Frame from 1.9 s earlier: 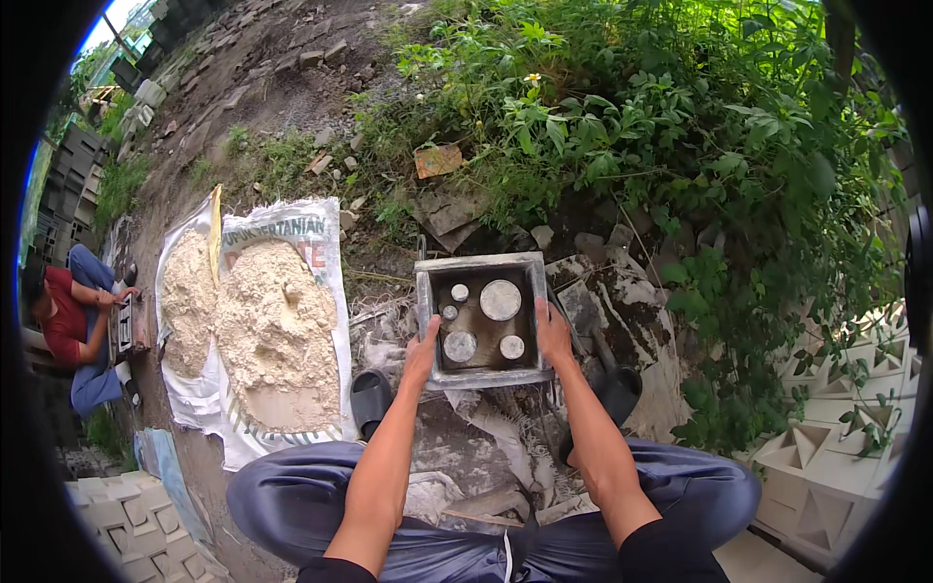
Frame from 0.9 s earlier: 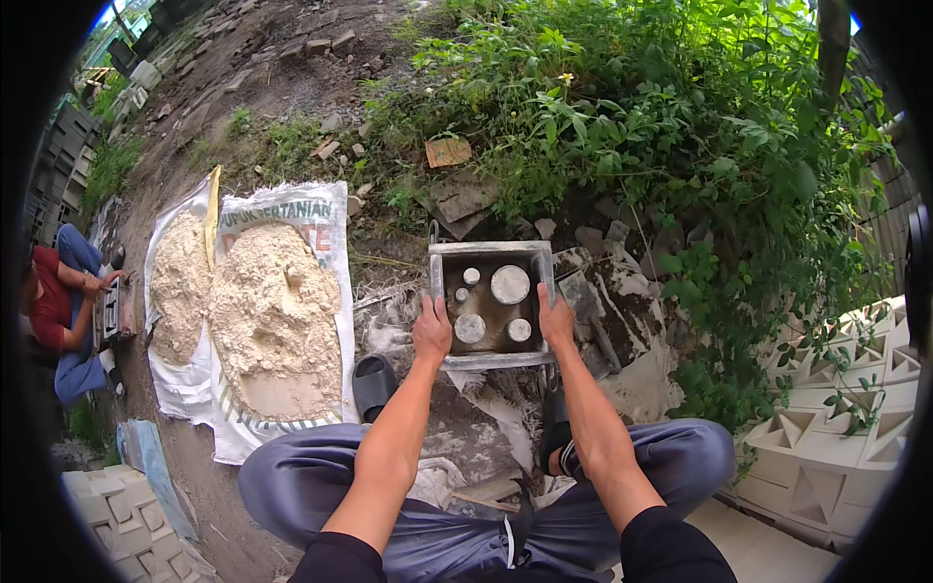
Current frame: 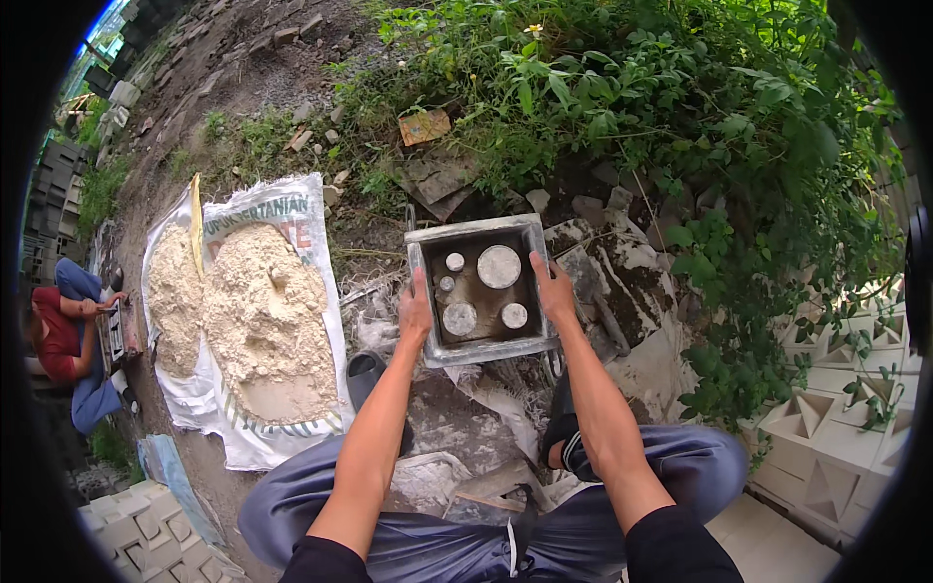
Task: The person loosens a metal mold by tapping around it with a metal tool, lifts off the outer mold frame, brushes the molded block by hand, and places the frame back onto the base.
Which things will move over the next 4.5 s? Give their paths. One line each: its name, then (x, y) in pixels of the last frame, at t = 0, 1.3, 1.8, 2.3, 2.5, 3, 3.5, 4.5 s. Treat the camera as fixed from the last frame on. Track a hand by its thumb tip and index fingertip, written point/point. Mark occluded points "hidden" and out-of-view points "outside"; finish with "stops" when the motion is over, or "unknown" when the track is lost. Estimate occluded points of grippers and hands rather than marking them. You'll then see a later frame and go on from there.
left hand: (419, 270)/(424, 278) (426, 300)/(436, 303) (434, 313)/(430, 314) (436, 319)/(437, 316) (436, 322)/(436, 320) (443, 336)/(446, 342) (411, 332)/(441, 330) (447, 352)/(445, 350)
right hand: (537, 253)/(547, 263) (562, 340)/(550, 343) (544, 286)/(545, 290) (534, 290)/(542, 284) (533, 293)/(542, 280) (542, 303)/(545, 287) (482, 300)/(491, 291) (447, 346)/(454, 338)

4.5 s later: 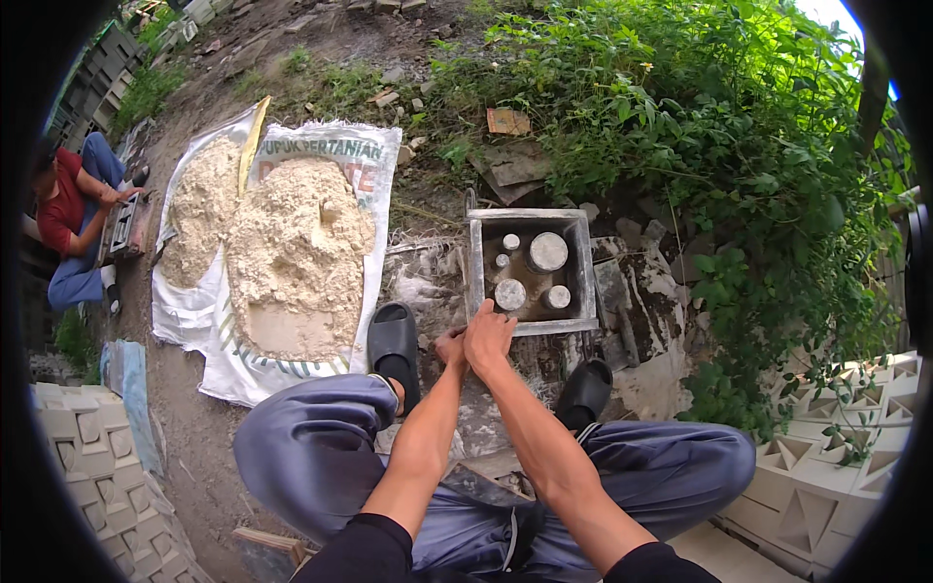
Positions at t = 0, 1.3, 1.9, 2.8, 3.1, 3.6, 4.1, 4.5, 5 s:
square metal mold with round pegs: (531, 271) (516, 272) (521, 271) (515, 272) (506, 269) (514, 269) (518, 267) (526, 274) (538, 265)
left hand: (469, 329)/(466, 328) (472, 332)/(470, 313) (471, 326)/(472, 309) (473, 256)/(466, 265) (451, 295)/(462, 298) (463, 360)/(459, 347) (444, 300)/(459, 312) (460, 315)/(462, 322) (450, 309)/(454, 321)
right hand: (479, 317)/(487, 311) (570, 315)/(574, 307) (572, 316)/(580, 313) (570, 277)/(584, 270) (566, 274)/(580, 266) (570, 275)/(586, 265) (584, 357)/(584, 353) (477, 345)/(470, 333) (474, 332)/(469, 328)

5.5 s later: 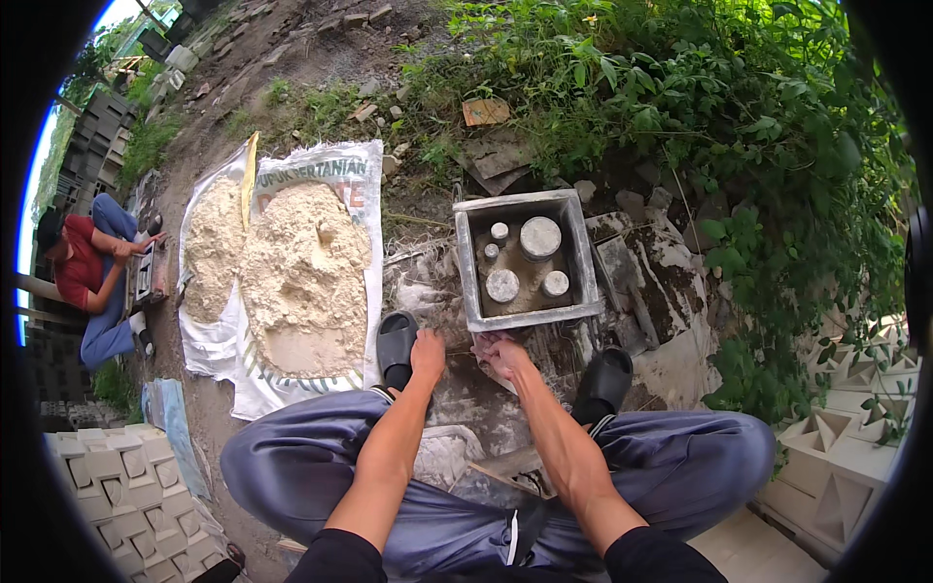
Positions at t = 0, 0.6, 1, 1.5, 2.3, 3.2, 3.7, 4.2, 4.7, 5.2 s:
square metal mold with round pegs: (526, 259) (526, 259) (526, 259) (548, 254) (532, 253) (526, 262) (527, 264) (531, 264) (517, 261) (526, 266)
metal rod: (627, 291) (627, 291) (627, 291) (627, 291) (627, 291) (627, 291) (627, 291) (627, 291) (622, 294) (682, 264)
left hand: (439, 350)/(438, 340) (467, 332)/(465, 328) (460, 285)/(465, 288) (476, 266)/(459, 264) (462, 265)/(468, 270) (468, 264)/(461, 283) (457, 257)/(450, 266) (438, 301)/(433, 283) (469, 294)/(463, 273) (477, 266)/(456, 266)
right hand: (485, 346)/(484, 327) (493, 360)/(494, 350) (582, 323)/(578, 325) (592, 260)/(587, 269) (573, 266)/(579, 272) (571, 272)/(588, 261) (572, 273)/(581, 272) (622, 316)/(624, 307) (598, 296)/(607, 282) (670, 256)/(674, 257)

